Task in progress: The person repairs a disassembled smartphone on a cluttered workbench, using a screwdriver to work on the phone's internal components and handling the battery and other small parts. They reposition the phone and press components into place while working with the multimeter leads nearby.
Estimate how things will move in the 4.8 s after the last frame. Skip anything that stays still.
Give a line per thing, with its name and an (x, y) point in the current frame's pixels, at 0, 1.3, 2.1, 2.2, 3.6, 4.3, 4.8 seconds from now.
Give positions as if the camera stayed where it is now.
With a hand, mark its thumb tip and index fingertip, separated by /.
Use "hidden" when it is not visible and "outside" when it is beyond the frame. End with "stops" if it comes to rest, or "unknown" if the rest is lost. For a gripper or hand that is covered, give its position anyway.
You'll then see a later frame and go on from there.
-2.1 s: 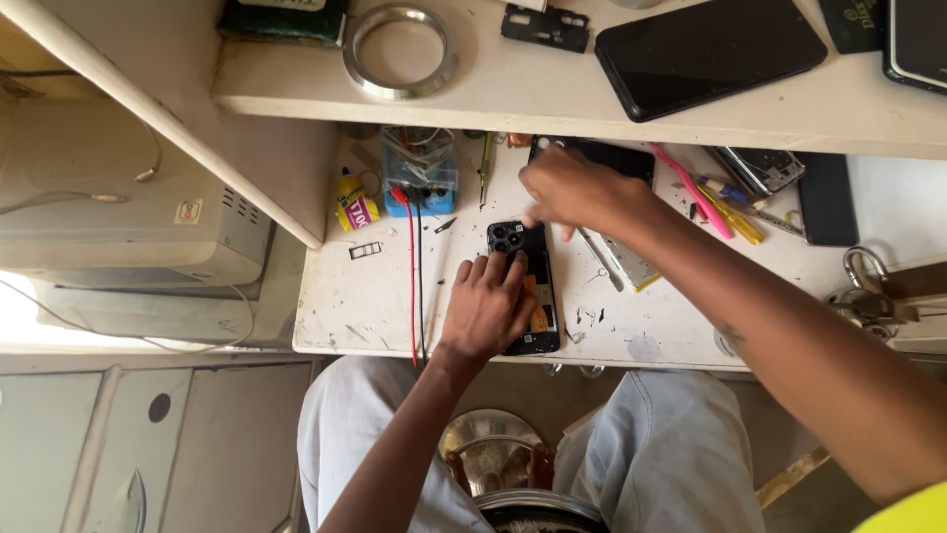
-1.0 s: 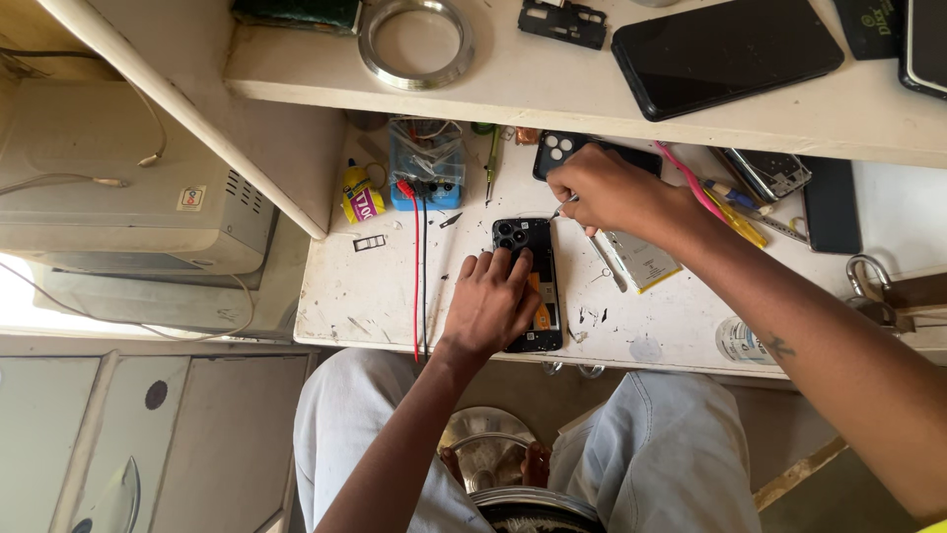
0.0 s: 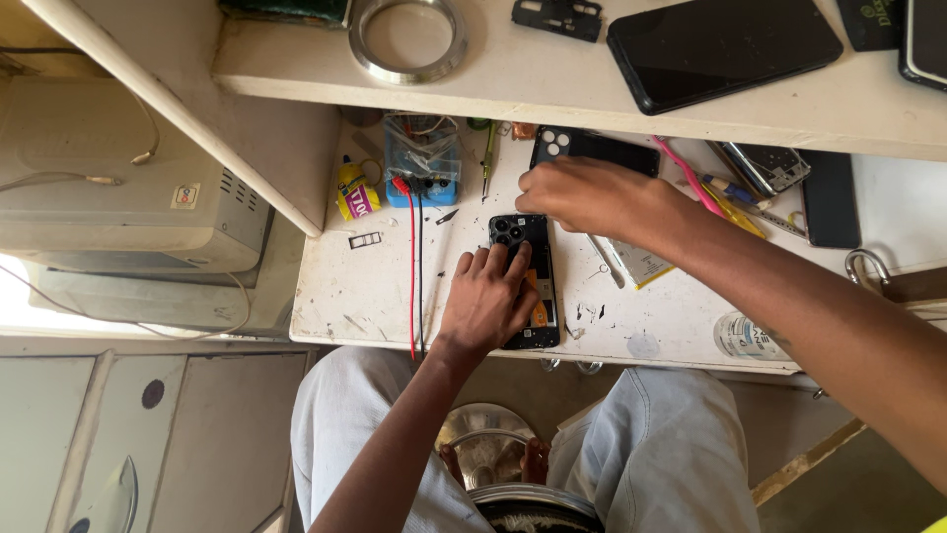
right hand: (564, 207)/(546, 212) (538, 217)/(542, 220) (537, 218)/(537, 221) (533, 215)/(534, 218) (552, 200)/(549, 198) (541, 205)/(548, 187) (538, 196)/(529, 181)

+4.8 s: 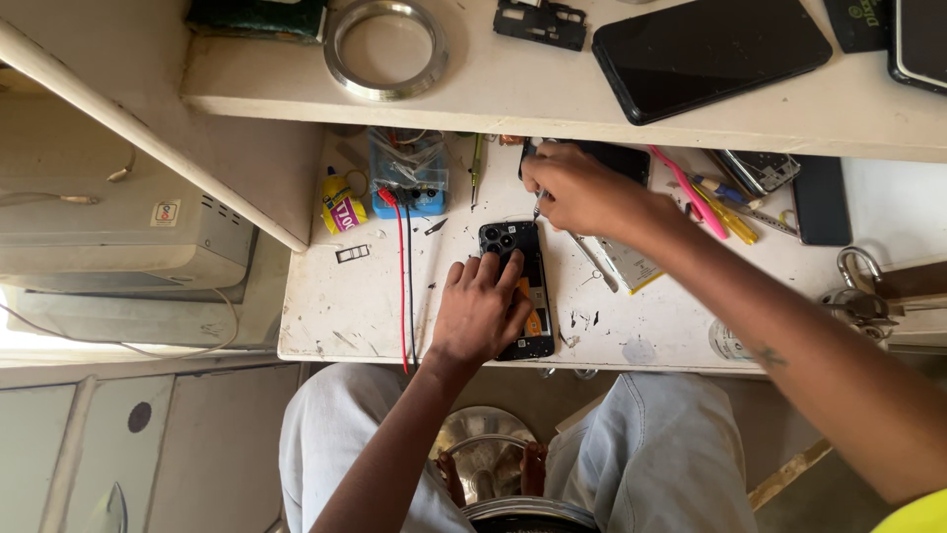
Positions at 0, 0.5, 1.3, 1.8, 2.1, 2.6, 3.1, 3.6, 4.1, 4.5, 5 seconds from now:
small metal screwdriver: (540, 200) (540, 200) (527, 223) (519, 238) (514, 241) (514, 240) (503, 248) hidden hidden hidden hidden
left hand: (525, 299)/(514, 252) (526, 301)/(515, 253) (524, 296)/(512, 254) (518, 288)/(504, 275) (519, 286)/(504, 272) (519, 286)/(503, 266) (518, 288)/(502, 270) stops
right hand: (528, 201)/(519, 186) (516, 201)/(515, 193) (515, 197)/(540, 204) (515, 230)/(510, 224) (510, 238)/(506, 233) (513, 236)/(508, 230) (504, 239)/(528, 247) (490, 229)/(515, 228) (476, 227)/(506, 219) (486, 226)/(514, 227) (470, 230)/(481, 226)

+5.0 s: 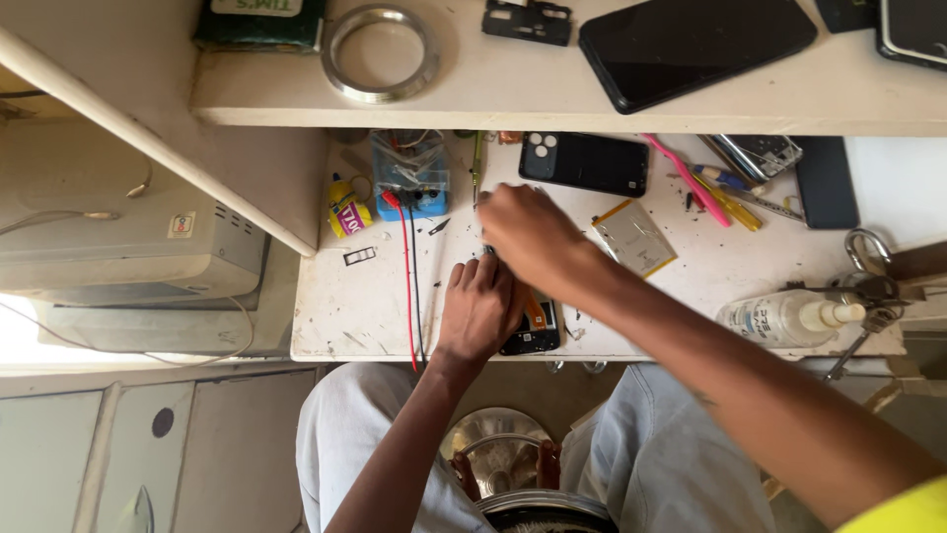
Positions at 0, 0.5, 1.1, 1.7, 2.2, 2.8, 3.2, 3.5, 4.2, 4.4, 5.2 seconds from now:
small metal screwdriver: hidden (505, 239) (499, 223) (494, 222) hidden hidden hidden hidden hidden (484, 234) (508, 182)
left hand: (520, 286)/(509, 276) (507, 275)/(496, 266) (508, 276)/(493, 254) (508, 275)/(491, 254) (505, 274)/(491, 255) (503, 272)/(491, 260) (500, 274)/(488, 259) (501, 276)/(490, 257) (503, 270)/(490, 253) (503, 273)/(491, 259) (508, 271)/(485, 231)
right hand: (473, 229)/(484, 225) (494, 221)/(509, 232) (491, 209)/(503, 218) (481, 207)/(489, 210) (470, 217)/(484, 221) (470, 227)/(483, 205) (466, 225)/(476, 209) (474, 226)/(445, 192) (459, 235)/(481, 208) (456, 215)/(444, 193) (514, 185)/(529, 187)

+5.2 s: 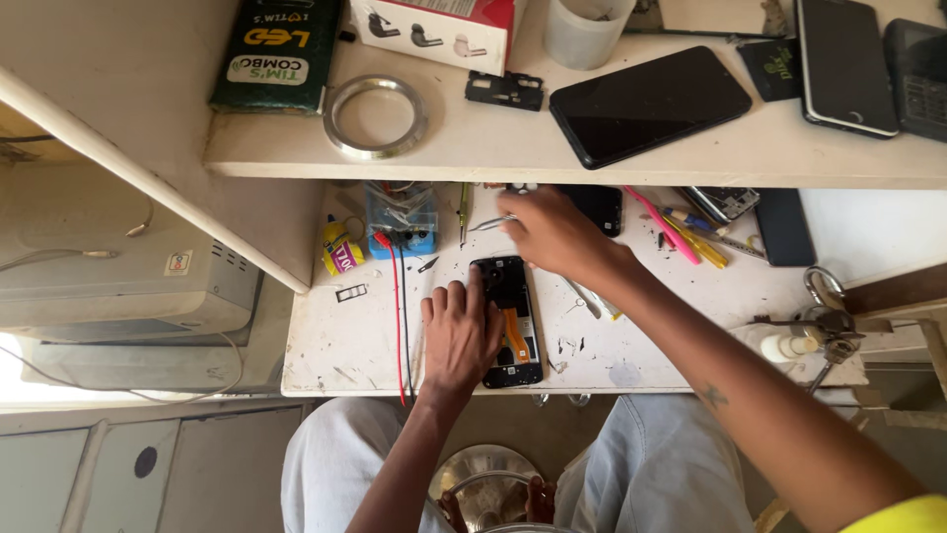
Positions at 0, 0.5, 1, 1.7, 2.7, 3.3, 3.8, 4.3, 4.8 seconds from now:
small metal screwdriver: (493, 222) (521, 271) (547, 319) hidden hidden hidden hidden hidden hidden
left hand: (494, 306)/(472, 267) (496, 311)/(478, 272) (489, 316)/(481, 282) (487, 315)/(480, 311) (511, 338)/(506, 285) (483, 301)/(487, 274) (486, 290)/(493, 274) (498, 271)/(482, 274) (502, 281)/(504, 255)
right hand: (499, 225)/(513, 227) (552, 290)/(547, 244) (553, 312)/(544, 265) (550, 311)/(542, 269) (541, 297)/(538, 259) stops

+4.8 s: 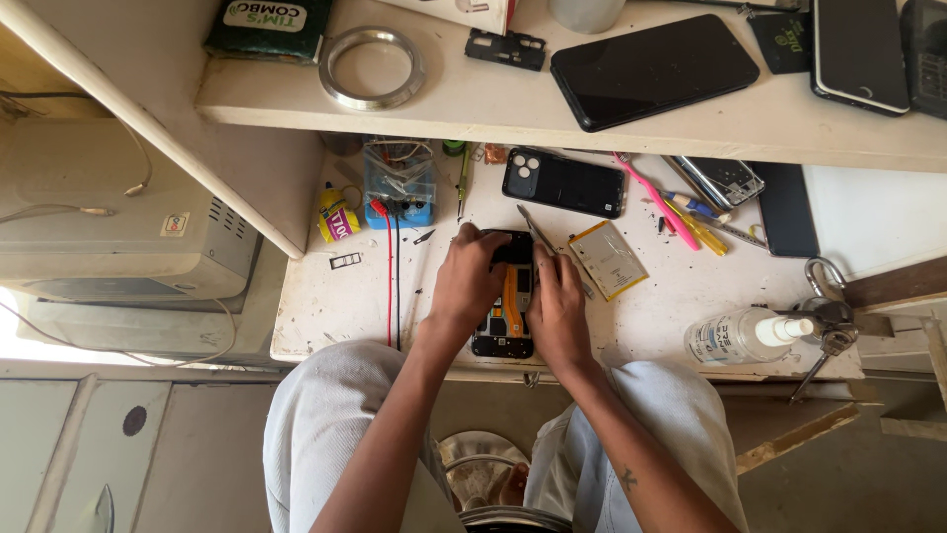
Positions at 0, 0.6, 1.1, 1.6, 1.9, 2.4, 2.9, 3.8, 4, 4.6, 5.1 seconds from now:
small metal screwdriver: hidden hidden hidden hidden hidden (571, 266) (562, 262) (538, 252) (540, 252) (543, 251) (552, 244)
left hand: (500, 263)/(504, 237) (500, 247)/(500, 244) (503, 250)/(502, 244) (495, 255)/(503, 246) (492, 274)/(511, 264) (491, 282)/(508, 278) stops
right hand: (543, 286)/(538, 241) (545, 287)/(539, 241) (547, 280)/(541, 238) (545, 279)/(539, 233) (556, 260)/(553, 235) (569, 273)/(570, 257) (563, 273)/(561, 252) (535, 236)/(561, 249) (540, 238)/(558, 247) (542, 242)/(571, 248) (550, 243)/(546, 215)

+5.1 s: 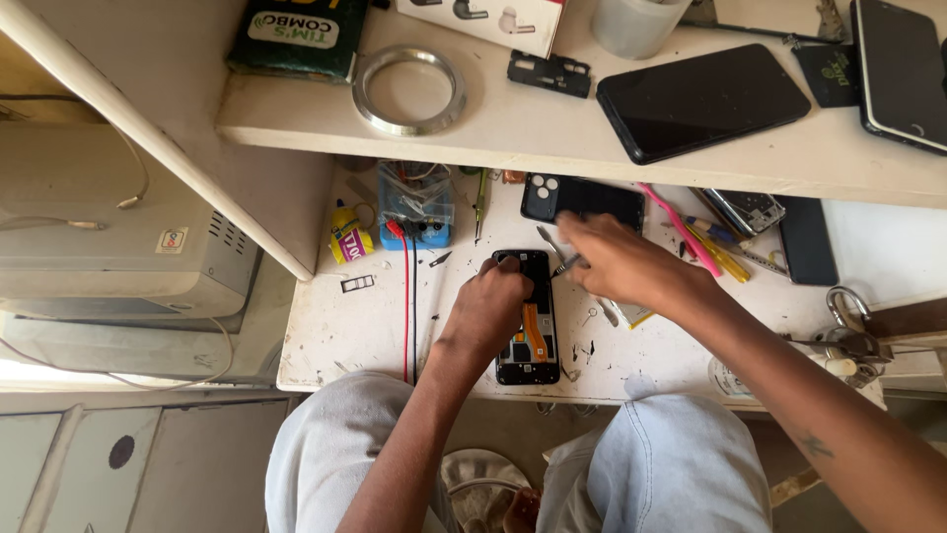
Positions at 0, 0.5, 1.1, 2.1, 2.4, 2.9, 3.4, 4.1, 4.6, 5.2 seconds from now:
small metal screwdriver: (567, 265) (566, 262) (578, 244) (561, 236) (560, 239) (554, 247) (553, 247) (551, 247) (555, 246) (576, 237)
right hand: (564, 264)/(561, 235) (565, 265)/(544, 237) (571, 254)/(575, 253) (560, 246)/(564, 238) (562, 249)/(560, 238) (555, 232)/(569, 239) (539, 246)/(544, 226) (552, 244)/(580, 239) (581, 243)/(591, 243) (577, 251)/(571, 236)

